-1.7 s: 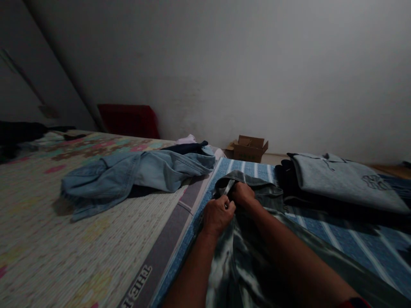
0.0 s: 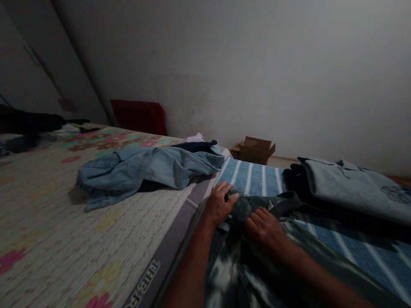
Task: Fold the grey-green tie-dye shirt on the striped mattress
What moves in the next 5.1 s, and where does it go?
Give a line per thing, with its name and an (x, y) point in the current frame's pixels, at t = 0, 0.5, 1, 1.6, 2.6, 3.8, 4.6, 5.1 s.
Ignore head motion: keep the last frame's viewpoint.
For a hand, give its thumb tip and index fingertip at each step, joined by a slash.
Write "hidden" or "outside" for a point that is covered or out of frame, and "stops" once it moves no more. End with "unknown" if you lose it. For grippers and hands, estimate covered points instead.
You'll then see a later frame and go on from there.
grey-green tie-dye shirt: (257, 264) (258, 270) (260, 271) (259, 269) (264, 274) (263, 275) (264, 267) (260, 252)
left hand: (236, 195)/(237, 190) (239, 199)/(239, 199) (238, 195)/(238, 200) (239, 193)/(239, 200) (238, 192)/(241, 188) (245, 200)/(249, 195) (239, 187)/(242, 198) (235, 187)/(228, 180)
right hand: (248, 224)/(248, 232) (246, 241)/(244, 249) (248, 219)/(248, 218) (237, 212)/(244, 210) (247, 209)/(249, 210) (249, 209)/(246, 198) (258, 201)/(252, 201) (245, 176)/(244, 178)

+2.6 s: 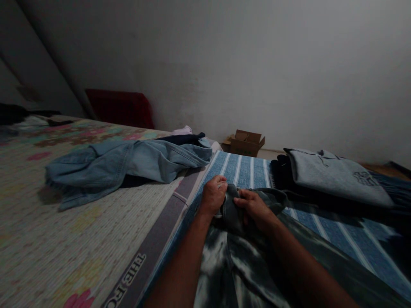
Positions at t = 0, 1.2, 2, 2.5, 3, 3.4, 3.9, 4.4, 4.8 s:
grey-green tie-dye shirt: (247, 258) (246, 259) (248, 252) (245, 240) (245, 239) (247, 240) stops
left hand: (224, 184)/(227, 180) (231, 192)/(236, 187) (225, 179)/(228, 190) (221, 179)/(215, 173) (226, 198)/(223, 190) (226, 197)/(222, 190) (232, 197)/(224, 189) stops
right hand: (232, 200)/(235, 201) (234, 200)/(232, 190) (243, 192)/(237, 192) (232, 169)/(231, 171) (231, 170)/(229, 167) (233, 173)/(231, 173) (231, 180)/(228, 182) (225, 182)/(232, 186) (225, 181)/(229, 182)

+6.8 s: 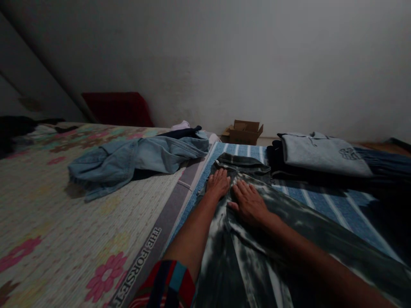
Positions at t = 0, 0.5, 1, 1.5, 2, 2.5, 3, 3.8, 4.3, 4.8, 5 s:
left hand: (228, 177)/(226, 170) (239, 182)/(239, 178) (246, 190)/(244, 182) (249, 178)/(251, 178) (252, 181)/(253, 181) (251, 184)/(253, 184) (250, 182)/(252, 182) (255, 177)/(258, 175) (251, 193)/(251, 184) (254, 200)/(249, 185) (254, 201)/(249, 185)
right hand: (229, 201)/(233, 185) (232, 218)/(236, 200) (235, 225)/(235, 206) (234, 240)/(232, 217) (234, 241)/(230, 218) (236, 242)/(231, 218) (236, 241)/(231, 218) (236, 246)/(230, 222) (236, 246)/(230, 221) (236, 246)/(231, 223) (241, 241)/(235, 233)

